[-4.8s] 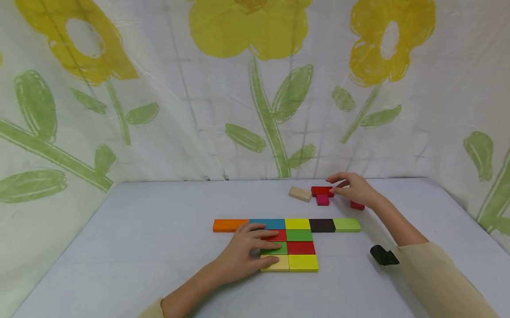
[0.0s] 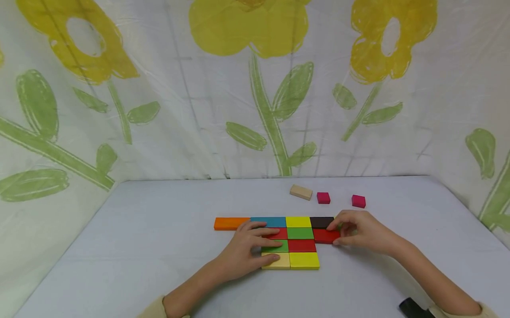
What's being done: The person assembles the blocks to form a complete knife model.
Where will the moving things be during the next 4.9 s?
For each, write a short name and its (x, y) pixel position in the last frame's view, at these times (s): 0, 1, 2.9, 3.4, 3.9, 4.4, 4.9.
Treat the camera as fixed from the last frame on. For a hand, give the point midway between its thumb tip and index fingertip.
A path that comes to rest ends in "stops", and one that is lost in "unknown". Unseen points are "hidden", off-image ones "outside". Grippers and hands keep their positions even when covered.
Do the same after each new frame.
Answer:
plain wooden rectangular block: (300, 192) (300, 192) (300, 192) (300, 192) (300, 192) (304, 192) (311, 204)
right hand: (326, 238) (326, 237) (304, 189) (299, 192) (298, 191) (301, 193) (308, 205)

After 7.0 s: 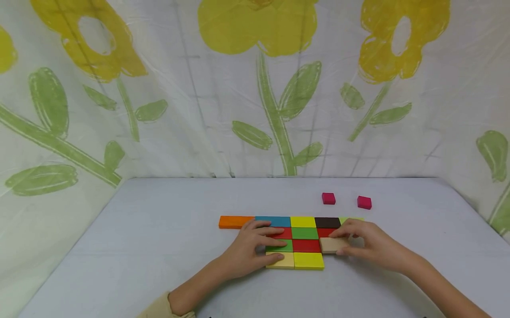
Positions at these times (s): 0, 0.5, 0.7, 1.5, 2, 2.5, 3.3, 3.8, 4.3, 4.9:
small magenta square block: (364, 202) (364, 202) (364, 202) (364, 202) (364, 202) (364, 202) (364, 202) (365, 200) (365, 201) (361, 214)
right hand: (329, 247) (327, 250) (327, 250) (327, 248) (337, 237) (354, 214) (361, 202) (365, 201) (365, 202) (361, 216)

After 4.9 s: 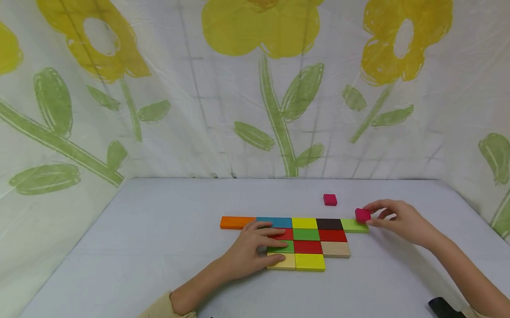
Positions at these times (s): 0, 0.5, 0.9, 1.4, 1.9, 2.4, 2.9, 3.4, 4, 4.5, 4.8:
small magenta square block: (363, 216) (355, 226) (354, 231) (354, 235) stops
right hand: (362, 218) (355, 228) (353, 233) (353, 238) (351, 239) (351, 240) (355, 236) (348, 219) (333, 203) (326, 203) (324, 203)

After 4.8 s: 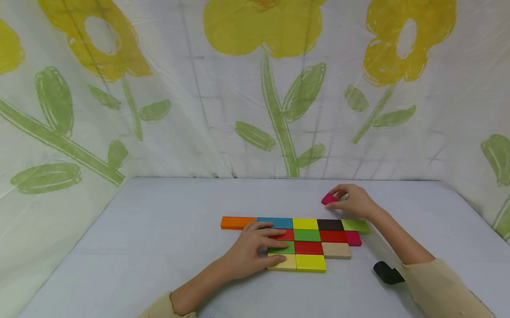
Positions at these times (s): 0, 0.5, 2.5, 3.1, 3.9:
small magenta square block: (330, 201) (331, 202) (336, 250) (333, 262) (334, 263)
right hand: (325, 203) (327, 204) (333, 253) (329, 266) (328, 267)

